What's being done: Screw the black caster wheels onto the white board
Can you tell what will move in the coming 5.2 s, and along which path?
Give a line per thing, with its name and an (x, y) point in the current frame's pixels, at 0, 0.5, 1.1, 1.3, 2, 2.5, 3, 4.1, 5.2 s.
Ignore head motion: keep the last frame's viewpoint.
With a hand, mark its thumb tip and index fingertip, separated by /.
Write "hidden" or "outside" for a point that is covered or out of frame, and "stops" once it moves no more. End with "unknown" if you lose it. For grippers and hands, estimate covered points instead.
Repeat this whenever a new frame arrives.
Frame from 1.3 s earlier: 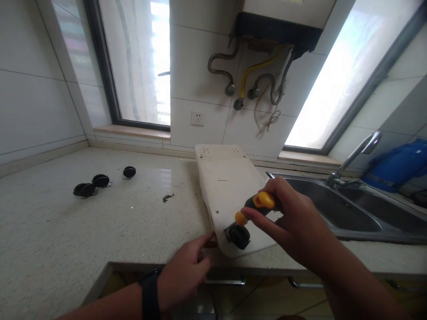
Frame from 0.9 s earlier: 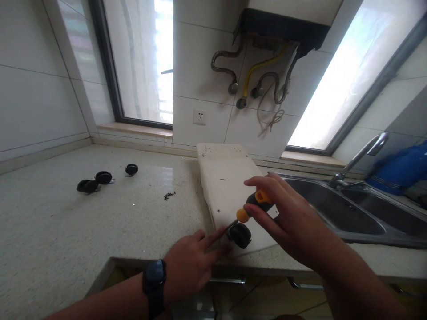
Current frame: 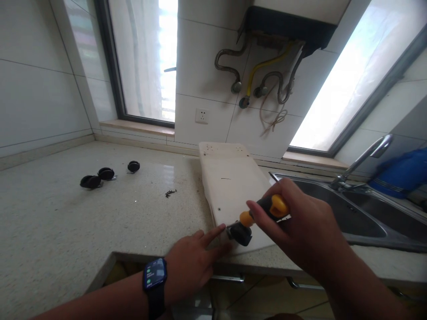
yellow and black screwdriver: (260, 211) (264, 205) (261, 205) (259, 203) (252, 206) (271, 211) (276, 251) (263, 234) (296, 206)
black caster wheel: (240, 234) (240, 233) (240, 233) (240, 233) (240, 233) (241, 232) (240, 229) (239, 229) (232, 225)
left hand: (204, 265)/(233, 246) (203, 265)/(231, 247) (202, 265)/(231, 246) (203, 264)/(231, 247) (203, 263)/(231, 245) (201, 263)/(231, 245) (202, 262)/(229, 247) (206, 263)/(231, 246) (204, 254)/(222, 238)
right hand: (249, 204)/(271, 210) (259, 194)/(273, 198) (256, 197)/(263, 195) (252, 195)/(263, 195) (243, 202)/(250, 196) (276, 206)/(273, 198) (279, 252)/(279, 246) (275, 238)/(259, 228) (303, 213)/(304, 193)

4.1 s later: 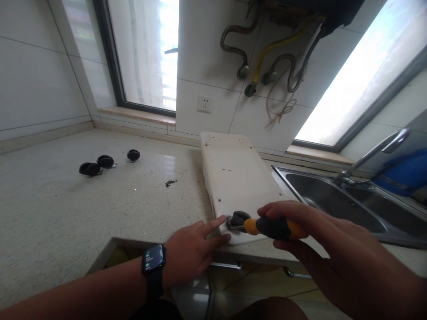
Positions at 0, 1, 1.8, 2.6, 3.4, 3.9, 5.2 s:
yellow and black screwdriver: (268, 228) (305, 200) (288, 212) (282, 217) (272, 217) (272, 215) (256, 184)
black caster wheel: (240, 220) (233, 216) (226, 212) (227, 213) (227, 213) (227, 214) (212, 203)
left hand: (205, 252)/(231, 236) (204, 243)/(223, 229) (211, 232)/(232, 214) (209, 234)/(232, 215) (209, 236)/(233, 215) (210, 236)/(232, 215) (200, 212)/(206, 193)
right hand: (281, 232)/(264, 221) (312, 207)/(315, 185) (292, 216)/(295, 200) (279, 220)/(282, 209) (275, 222)/(273, 209) (266, 218)/(276, 210) (259, 185)/(263, 169)

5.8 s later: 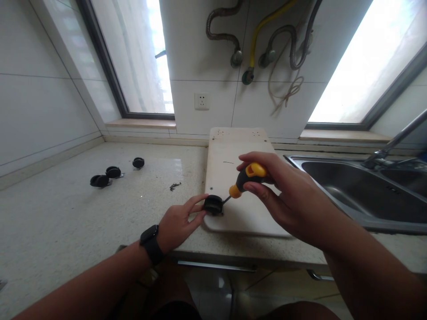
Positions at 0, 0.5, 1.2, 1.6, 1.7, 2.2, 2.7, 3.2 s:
yellow and black screwdriver: (243, 180) (235, 180) (231, 180) (231, 177) (231, 177) (280, 160) (349, 242) (338, 269)
white board: (244, 178) (246, 178) (246, 177) (245, 177) (246, 177) (251, 178) stops
right hand: (247, 181)/(239, 161) (230, 185)/(228, 170) (234, 176)/(219, 171) (227, 173)/(221, 167) (225, 172)/(221, 164) (293, 147)/(289, 123) (321, 199)/(322, 195) (309, 222)/(305, 211)

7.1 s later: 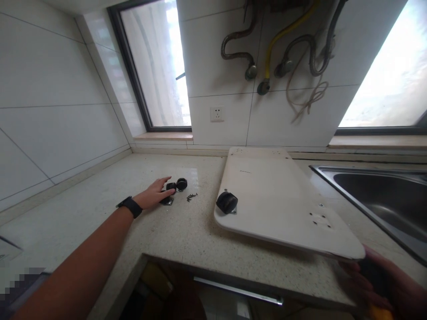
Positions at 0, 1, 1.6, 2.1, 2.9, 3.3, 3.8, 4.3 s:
yellow and black screwdriver: (375, 289) (387, 308) (400, 312) (338, 268) (233, 192) (239, 198) (237, 194) (225, 195)
white board: (270, 193) (273, 194) (276, 197) (271, 199) (264, 201) (262, 199) (260, 198) (259, 198)
black caster wheel: (227, 203) (225, 201) (229, 205) (227, 212) (241, 229) (239, 234) (242, 233) (242, 232)
black caster wheel: (166, 198) (157, 205) stops
left hand: (174, 190)/(173, 178) (161, 212)/(164, 196) (226, 229)/(227, 199) (223, 252)/(234, 232) (221, 263)/(242, 246) (223, 265)/(236, 251) (222, 270)/(237, 238) (222, 272)/(240, 240)
right hand: (350, 242)/(354, 261) (362, 251)/(360, 266) (403, 272)/(386, 261) unknown

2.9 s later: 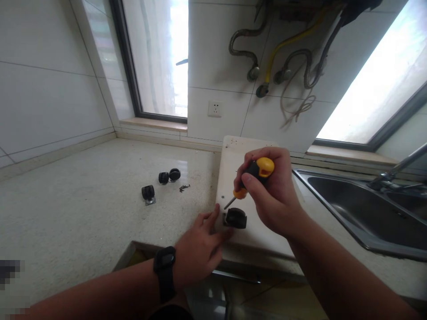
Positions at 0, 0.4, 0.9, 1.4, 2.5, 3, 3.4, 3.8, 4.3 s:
yellow and black screwdriver: (247, 180) (251, 185) (249, 182) (238, 182) (239, 191) (234, 191) (239, 188) stops
left hand: (215, 248)/(236, 233) (217, 250)/(231, 237) (216, 254)/(233, 225) (215, 256)/(236, 226) stops
right hand: (244, 176)/(255, 162) (249, 182)/(258, 168) (247, 178)/(258, 165) (236, 182)/(240, 165) (241, 198)/(231, 182) (247, 200)/(228, 169) (239, 188)/(232, 169) (248, 194)/(240, 178) (253, 196)/(234, 167)

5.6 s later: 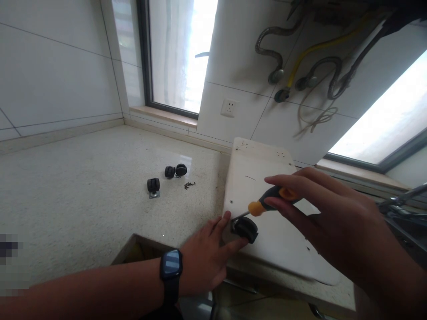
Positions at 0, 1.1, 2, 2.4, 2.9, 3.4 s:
yellow and black screwdriver: (267, 202) (258, 193) (250, 185) (253, 187) (280, 182) hidden
left hand: (216, 264)/(246, 239) (217, 263)/(248, 239) (218, 262)/(243, 236) (218, 262)/(244, 235) (220, 263)/(239, 234) (220, 258)/(235, 234)
right hand: (275, 199)/(265, 184) (266, 191)/(255, 168) (257, 183)/(243, 160) (241, 180)/(260, 181) (279, 166)/(294, 165) unknown

